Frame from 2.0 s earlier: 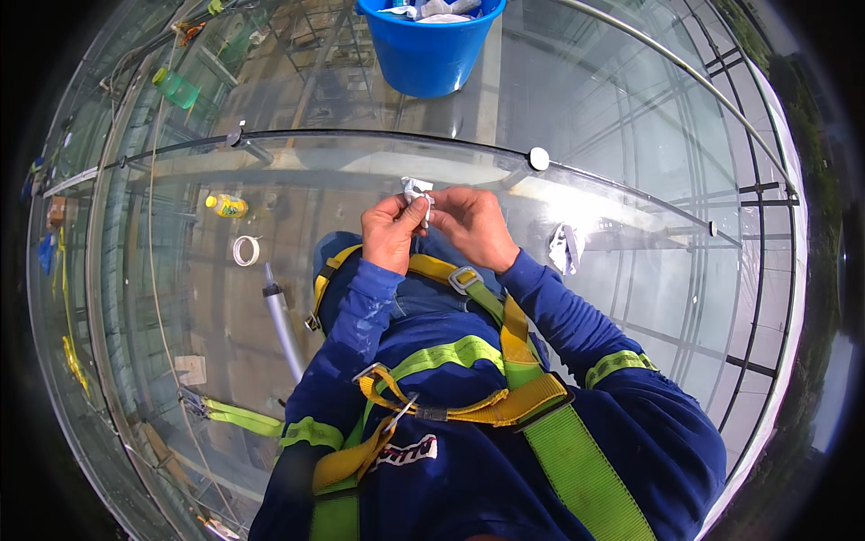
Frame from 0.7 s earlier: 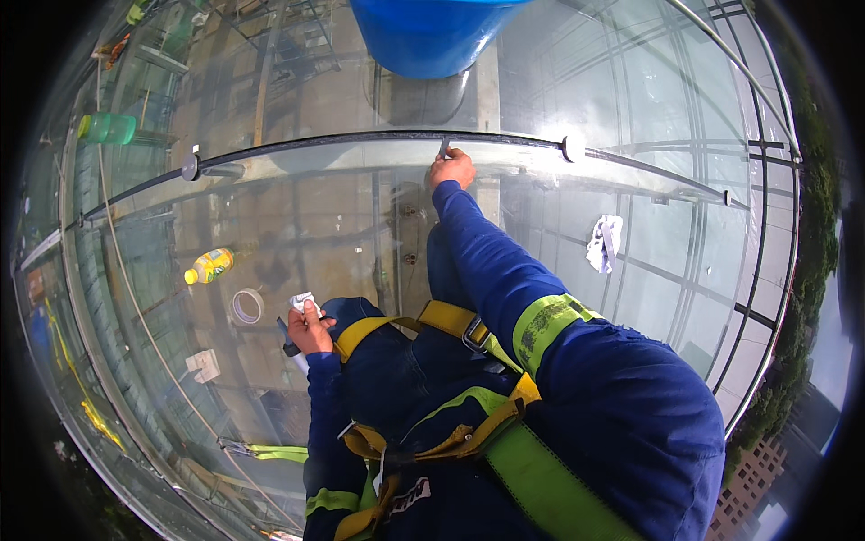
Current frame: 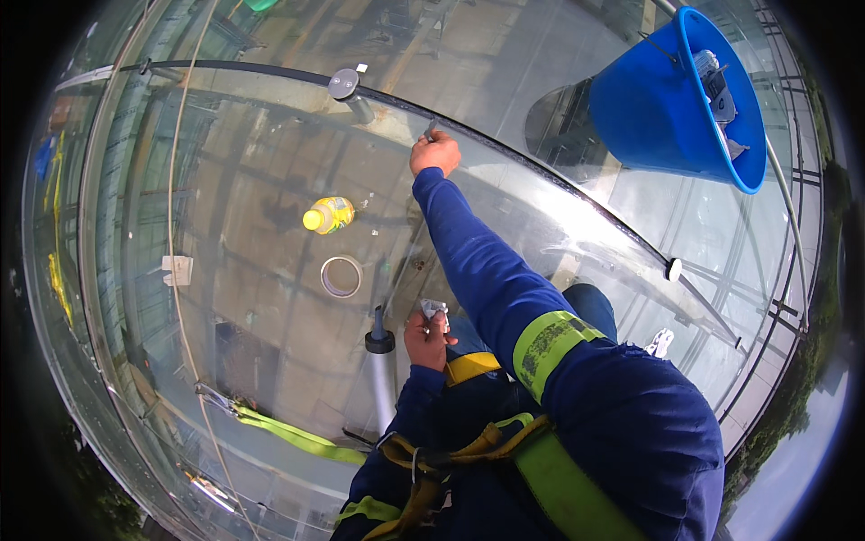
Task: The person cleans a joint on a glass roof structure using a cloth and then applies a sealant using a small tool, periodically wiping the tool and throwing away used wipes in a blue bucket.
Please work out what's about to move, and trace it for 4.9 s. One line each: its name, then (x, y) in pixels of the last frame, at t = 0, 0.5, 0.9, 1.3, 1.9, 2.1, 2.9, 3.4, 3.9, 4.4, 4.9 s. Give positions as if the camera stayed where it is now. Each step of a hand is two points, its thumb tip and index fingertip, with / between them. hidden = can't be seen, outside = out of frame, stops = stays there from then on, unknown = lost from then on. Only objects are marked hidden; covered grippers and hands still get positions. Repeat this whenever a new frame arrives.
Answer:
small crumpled newspaper wipe: (434, 312) (433, 307) (427, 307) (522, 300) (646, 409) (634, 396) hidden (740, 71) hidden hidden hidden
short metal scraper blade: (431, 130) (349, 104) (387, 134) (606, 493) outside (684, 533) (691, 316) (724, 282) (663, 343) (657, 366) (650, 387)
long rounded metal spatula: (656, 349) (656, 349) (656, 349) (656, 349) (656, 349) (656, 349) (656, 349) (656, 349) (656, 349) (673, 360) (672, 364)
left hand: (440, 311)/(441, 311) (438, 308)/(439, 311) (431, 306)/(436, 307) (520, 307)/(527, 296) (649, 417)/(643, 413) (639, 401)/(631, 398) unknown
right hand: (424, 139)/(433, 133) (360, 115)/(369, 108) (409, 151)/(413, 141) (563, 313)/(557, 297) (647, 424)/(655, 409) (649, 414)/(655, 398) (642, 311)/(644, 306) (675, 293)/(677, 290) (627, 343)/(627, 337) (649, 349)/(656, 343) (637, 338)/(645, 334)

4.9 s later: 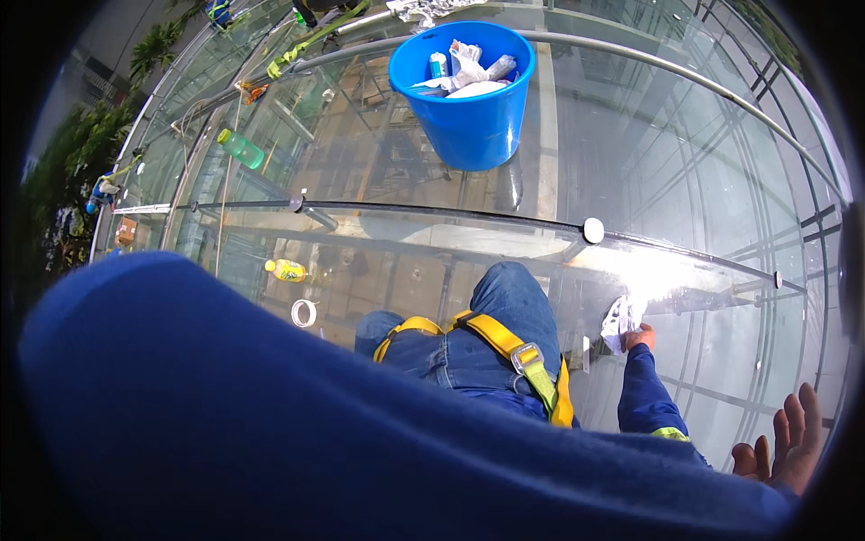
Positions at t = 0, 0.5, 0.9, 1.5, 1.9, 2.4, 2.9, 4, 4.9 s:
long rounded metal spatula: (624, 322) (614, 330) (595, 343) (632, 320) (610, 325) (613, 341) (604, 333) (614, 333) (423, 208)
newspaper piece with colored print: hidden hidden hidden hidden hidden hidden (432, 67) (331, 330) (383, 296)
left hand: (511, 389)/(529, 368) (485, 387)/(503, 359) (500, 414)/(517, 381) (551, 445)/(566, 408) (406, 316)/(401, 296) (417, 141)/(414, 127) (432, 76)/(424, 65) (315, 346)/(314, 347) (374, 301)/(375, 302)
right hand: (627, 333)/(639, 326) (647, 339)/(651, 341) (641, 332)/(643, 332) (622, 327)/(627, 326) (598, 342)/(619, 336) (581, 370)/(587, 364) (593, 357)/(606, 354) (609, 332)/(617, 334) (418, 211)/(415, 204)

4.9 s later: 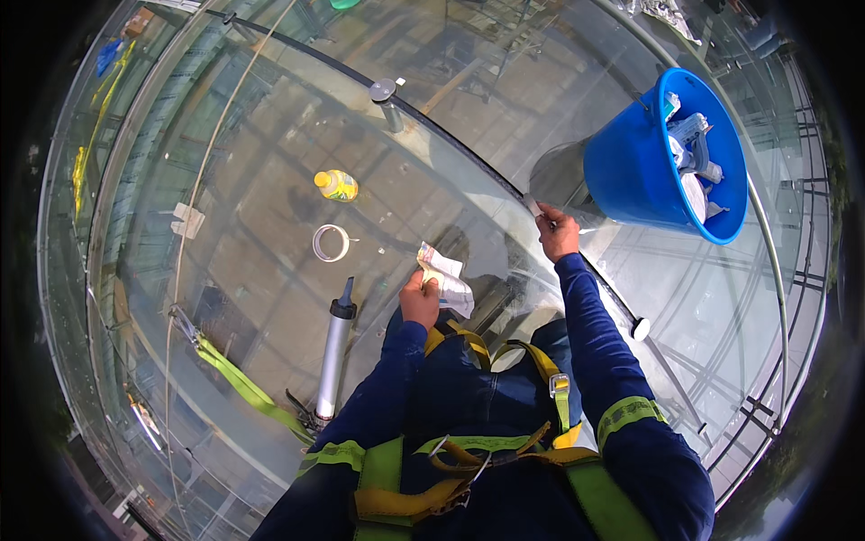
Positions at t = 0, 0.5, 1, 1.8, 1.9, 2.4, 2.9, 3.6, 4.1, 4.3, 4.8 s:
long rounded metal spatula: (535, 208) (395, 103) (406, 99) (417, 102) (413, 103) (400, 103) (414, 110) (498, 212) (553, 366) (565, 392) (569, 423)
newspaper piece with colored print: (445, 280) (436, 282) (437, 282) (438, 279) (439, 279) (441, 280) (439, 278) (448, 281) (532, 369) (548, 398) (560, 411)
left hand: (432, 280)/(430, 278) (425, 284)/(422, 282) (427, 284)/(421, 281) (427, 281)/(427, 277) (428, 280)/(428, 277) (429, 281)/(429, 279) (428, 280)/(429, 277) (426, 279)/(430, 274) (498, 400)/(524, 347) (546, 428)/(552, 408) (549, 427)/(549, 411)
right hand: (537, 219)/(536, 205) (407, 104)/(400, 104) (413, 106)/(412, 106) (423, 108)/(419, 108) (418, 106)/(413, 107) (411, 104)/(407, 104) (419, 108)/(418, 107) (519, 219)/(514, 213) (564, 381)/(558, 368) (541, 417)/(543, 406) (558, 438)/(564, 428)

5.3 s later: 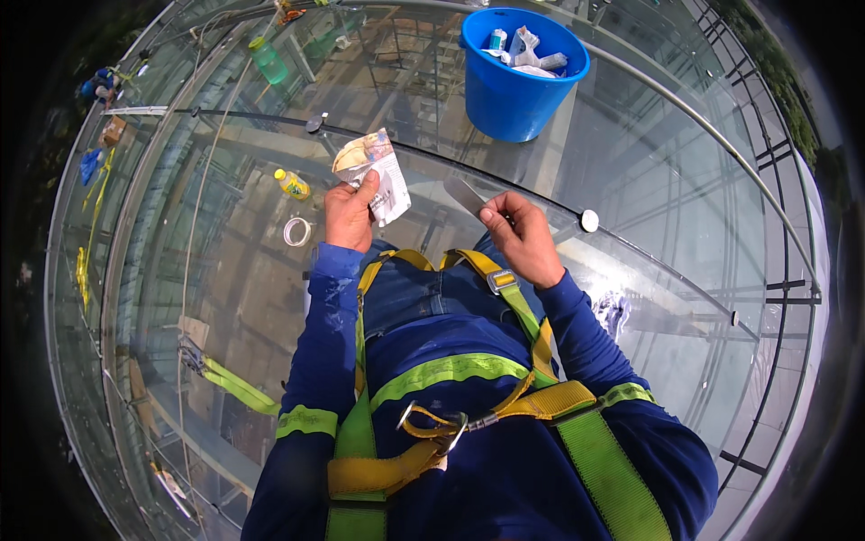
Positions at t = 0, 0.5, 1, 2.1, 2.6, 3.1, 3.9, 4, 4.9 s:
short metal scraper blade: hidden hidden hidden (556, 326) (559, 325) (596, 332) (592, 331) (584, 341) (362, 152)
long rounded metal spatula: (466, 197) (440, 202) (559, 253) (536, 277) (536, 277) (536, 277) (536, 277) (536, 277) hidden
newspaper piece with colored print: (373, 174) (432, 199) (348, 212) (326, 235) (329, 235) (327, 235) (336, 235) (344, 232) (358, 237)
left hand: (369, 169)/(378, 167) (447, 218)/(450, 204) (357, 207)/(350, 193) (336, 241)/(335, 228) (338, 240)/(336, 227) (335, 238)/(334, 228) (342, 241)/(336, 225) (348, 238)/(342, 224) (357, 237)/(360, 241)
right hand: (482, 214)/(484, 217) (461, 227)/(463, 213) (557, 265)/(561, 259) (552, 335)/(566, 332) (556, 334)/(567, 332) (587, 336)/(594, 336) (579, 343)/(580, 343) (578, 348)/(582, 348) (357, 158)/(365, 154)

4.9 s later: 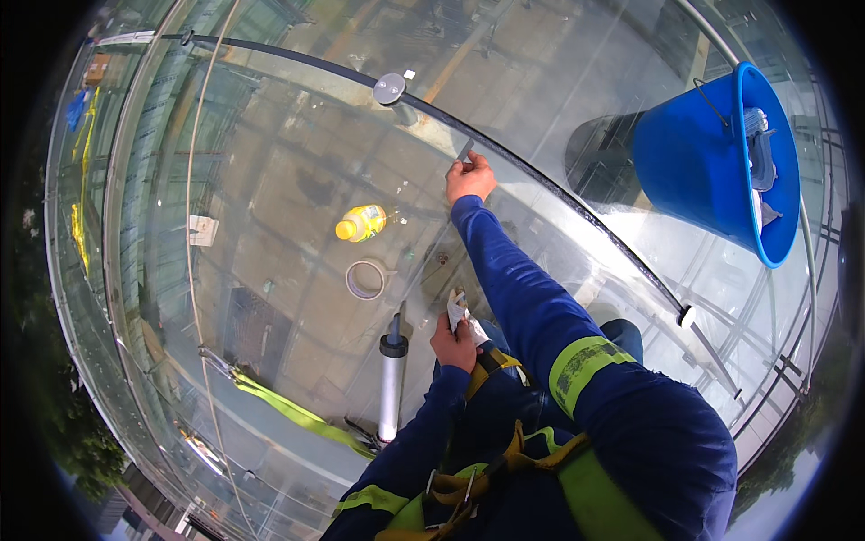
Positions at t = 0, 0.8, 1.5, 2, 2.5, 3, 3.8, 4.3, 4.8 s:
short metal scraper blade: (466, 151) (456, 140) (418, 124) (488, 231) (553, 322) (571, 206) (425, 91) (506, 138) (572, 191)
newspaper piece with colored print: (461, 312) (465, 306) (463, 305) (464, 299) (552, 317) (460, 231) (482, 243) (477, 237) (474, 240)
left hand: (461, 316)/(461, 315) (465, 313)/(464, 308) (464, 314)/(463, 309) (466, 308)/(465, 298) (555, 337)/(554, 331) (460, 238)/(449, 227) (476, 249)/(466, 252) (470, 243)/(459, 246) (467, 244)/(456, 245)
right hand: (458, 163)/(469, 154) (453, 154)/(462, 145) (413, 133)/(422, 125) (499, 243)/(495, 230) (565, 335)/(558, 326) (584, 221)/(576, 198) (436, 81)/(416, 87) (529, 128)/(497, 133) (596, 182)/(565, 186)

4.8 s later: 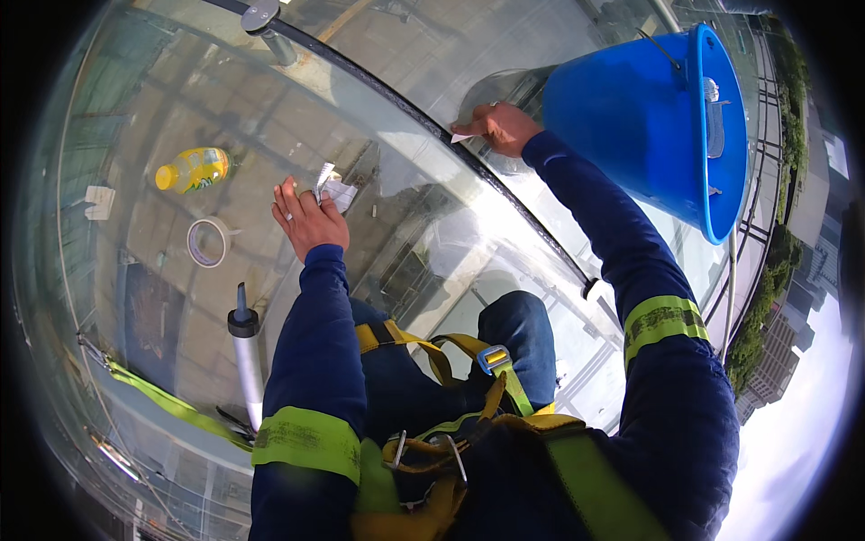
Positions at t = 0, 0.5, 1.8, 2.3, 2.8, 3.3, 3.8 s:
short metal scraper blade: (462, 137) (549, 224) (560, 412) (530, 364) (579, 411) (530, 442) hidden
newspaper piece with colored print: (334, 189) (330, 183) (551, 392) (501, 367) (575, 420) (527, 425) hidden
left hand: (325, 194)/(313, 196) (328, 187)/(313, 191) (549, 399)/(544, 391) (504, 374)/(506, 355) (573, 429)/(584, 416) (509, 429)/(522, 415) (233, 238)/(228, 223)
right hand: (493, 129)/(454, 130) (574, 220)/(546, 217) (538, 431)/(556, 413) (527, 372)/(534, 367) (576, 419)/(579, 409) (532, 443)/(546, 438) unknown

